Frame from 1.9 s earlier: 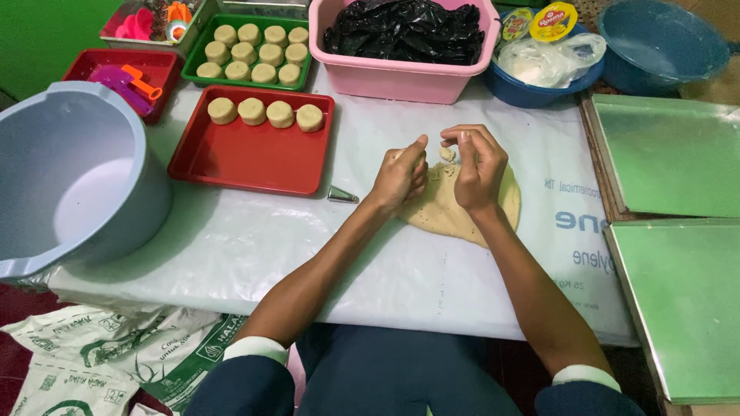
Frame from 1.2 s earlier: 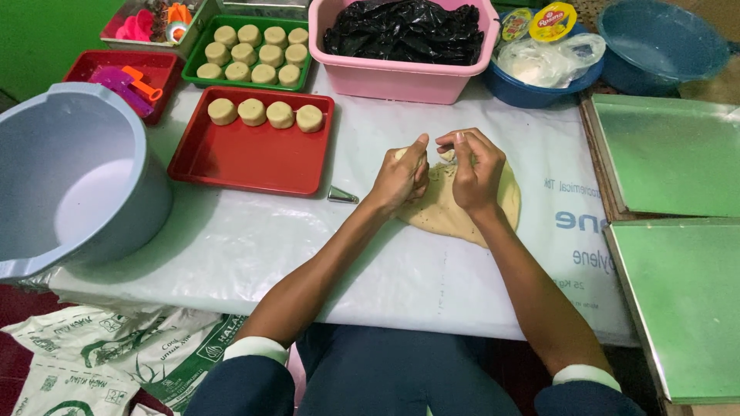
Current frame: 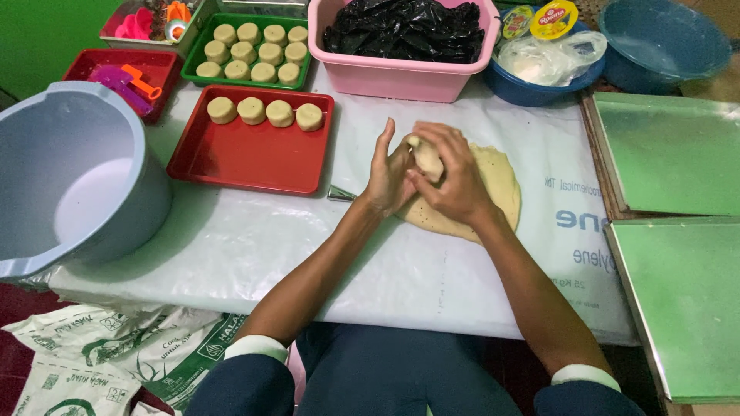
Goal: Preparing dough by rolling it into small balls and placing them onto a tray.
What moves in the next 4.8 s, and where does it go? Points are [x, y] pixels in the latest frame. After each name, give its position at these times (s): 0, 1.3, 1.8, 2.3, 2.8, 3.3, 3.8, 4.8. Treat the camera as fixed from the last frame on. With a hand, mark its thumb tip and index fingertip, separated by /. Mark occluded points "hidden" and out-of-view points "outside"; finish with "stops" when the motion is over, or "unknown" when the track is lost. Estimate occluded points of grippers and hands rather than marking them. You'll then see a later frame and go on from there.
round dough piece: [427, 158] [473, 157] [470, 160] [463, 166] [436, 179] [411, 158] [408, 168] [455, 165]
left hand: [387, 122]/[433, 132] [407, 130]/[435, 150] [397, 128]/[419, 138] [431, 151]/[431, 149] [441, 147]/[457, 154] [431, 146]/[437, 144] [420, 139]/[416, 174] [414, 132]/[445, 145]
right hand: [409, 169]/[414, 132] [489, 109]/[470, 159] [471, 126]/[461, 118] [461, 148]/[477, 129] [447, 142]/[435, 122] [465, 132]/[456, 113] [442, 140]/[429, 137] [470, 134]/[447, 159]

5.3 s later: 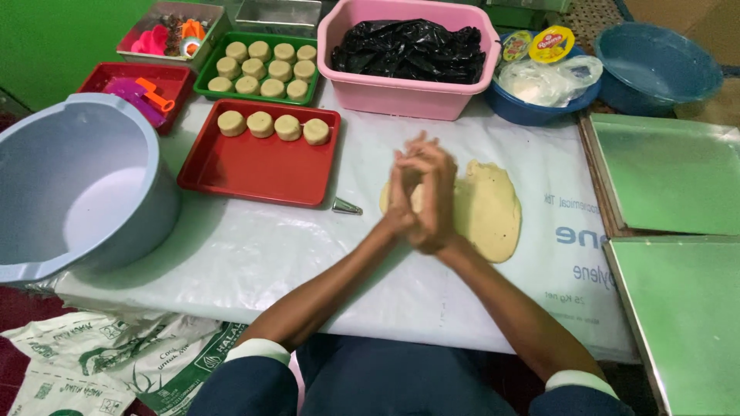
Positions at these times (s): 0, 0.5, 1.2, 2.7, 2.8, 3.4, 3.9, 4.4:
round dough piece: [417, 196] [401, 185] [418, 188] [453, 194] [459, 197] [462, 202] [429, 193] [417, 192]
left hand: [402, 166]/[423, 136] [390, 148]/[379, 101] [412, 161]/[393, 96] [469, 248]/[442, 147] [475, 266]/[455, 151] [477, 262]/[464, 147] [447, 201]/[411, 122] [410, 161]/[391, 104]
right hand: [399, 209]/[398, 160] [401, 187]/[394, 143] [439, 180]/[418, 133] [512, 147]/[481, 99] [491, 152]/[469, 112] [518, 151]/[473, 110] [471, 168]/[441, 125] [434, 192]/[414, 147]

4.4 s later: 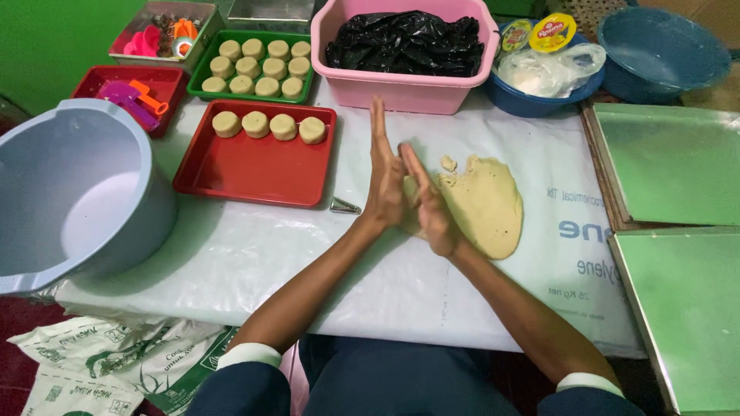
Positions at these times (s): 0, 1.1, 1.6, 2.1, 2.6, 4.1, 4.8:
round dough piece: [409, 188] [431, 191] [445, 188] [458, 185] [415, 157] [430, 183] [431, 178]
left hand: [400, 158]/[381, 100] [425, 178]/[409, 97] [468, 180]/[446, 126] [476, 194]/[447, 137] [435, 167]/[411, 120] [440, 178]/[425, 127] [439, 181]/[418, 124]
right hand: [425, 188]/[406, 143] [443, 168]/[419, 201] [476, 153]/[440, 127] [536, 139]/[494, 93] [412, 187]/[414, 136] [410, 201]/[412, 160] [418, 198]/[411, 155]

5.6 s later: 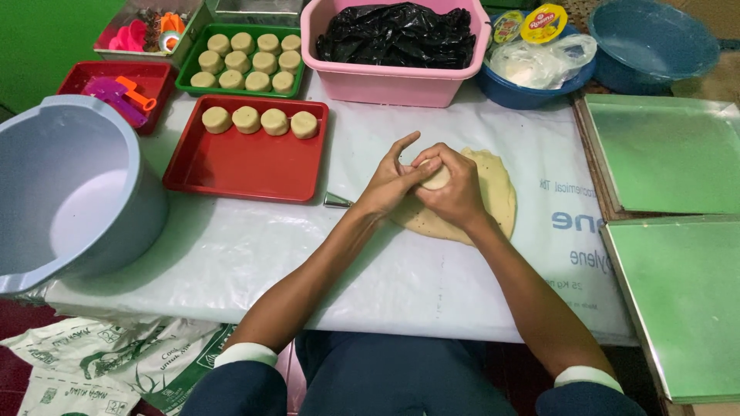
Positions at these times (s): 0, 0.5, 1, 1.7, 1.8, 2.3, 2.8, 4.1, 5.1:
round dough piece: [434, 174] [425, 175] [431, 173] [428, 175] [427, 177] [429, 172] [429, 170] [428, 163] [412, 166]
left hand: [430, 167]/[414, 133] [428, 161]/[417, 132] [440, 187]/[424, 129] [437, 178]/[419, 123] [437, 182]/[420, 125] [435, 183]/[416, 121] [426, 155]/[412, 122] [434, 173]/[412, 118] [439, 184]/[432, 164]
right hand: [413, 176]/[414, 165] [402, 188]/[408, 162] [417, 183]/[417, 160] [409, 185]/[420, 160] [410, 189]/[408, 160] [404, 182]/[410, 150] [406, 184]/[413, 151] [414, 186]/[415, 136] [420, 170]/[410, 152]

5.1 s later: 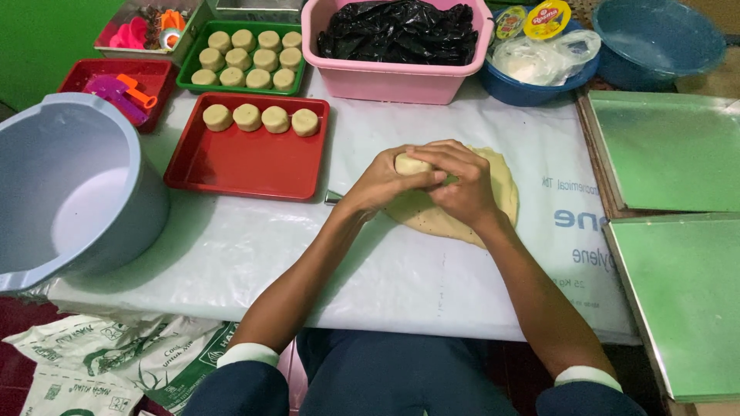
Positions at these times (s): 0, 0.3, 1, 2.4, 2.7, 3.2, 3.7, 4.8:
round dough piece: [413, 165] [409, 168] [414, 169] [431, 175] [430, 175] [426, 171] [434, 175] [418, 112]
left hand: [440, 184]/[434, 163] [439, 184]/[431, 178] [439, 188]/[431, 173] [445, 196]/[427, 124] [442, 191]/[422, 124] [431, 163]/[412, 118] [439, 186]/[421, 121] [415, 175]/[399, 150]
right hand: [421, 169]/[411, 151] [413, 183]/[400, 158] [413, 172]/[405, 150] [411, 184]/[413, 160] [415, 184]/[407, 155] [412, 192]/[413, 135] [405, 185]/[413, 167] [416, 130]/[417, 96]

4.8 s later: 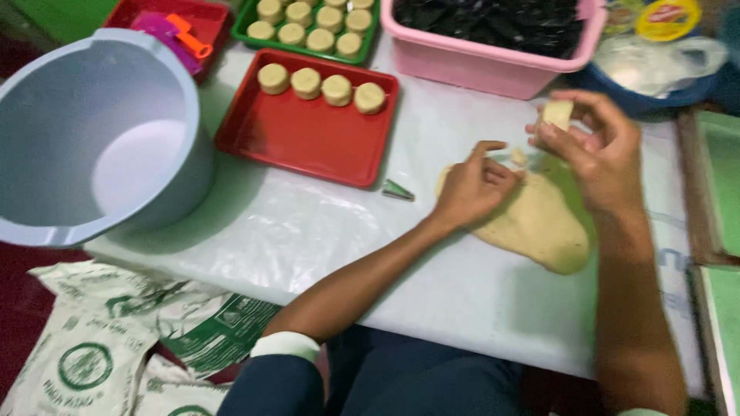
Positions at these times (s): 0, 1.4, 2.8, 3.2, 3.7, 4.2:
round dough piece: [557, 114] [298, 97] stops
left hand: [516, 180]/[501, 148] [538, 196]/[540, 167] [548, 189]/[546, 162] [557, 184]/[536, 183] [557, 191]/[544, 192] [554, 190]/[543, 184]
right hand: [544, 133]/[556, 95] [378, 79]/[360, 60] [562, 161]/[573, 195] [585, 141]/[584, 192] [632, 142]/[601, 176] [598, 197]/[604, 174]

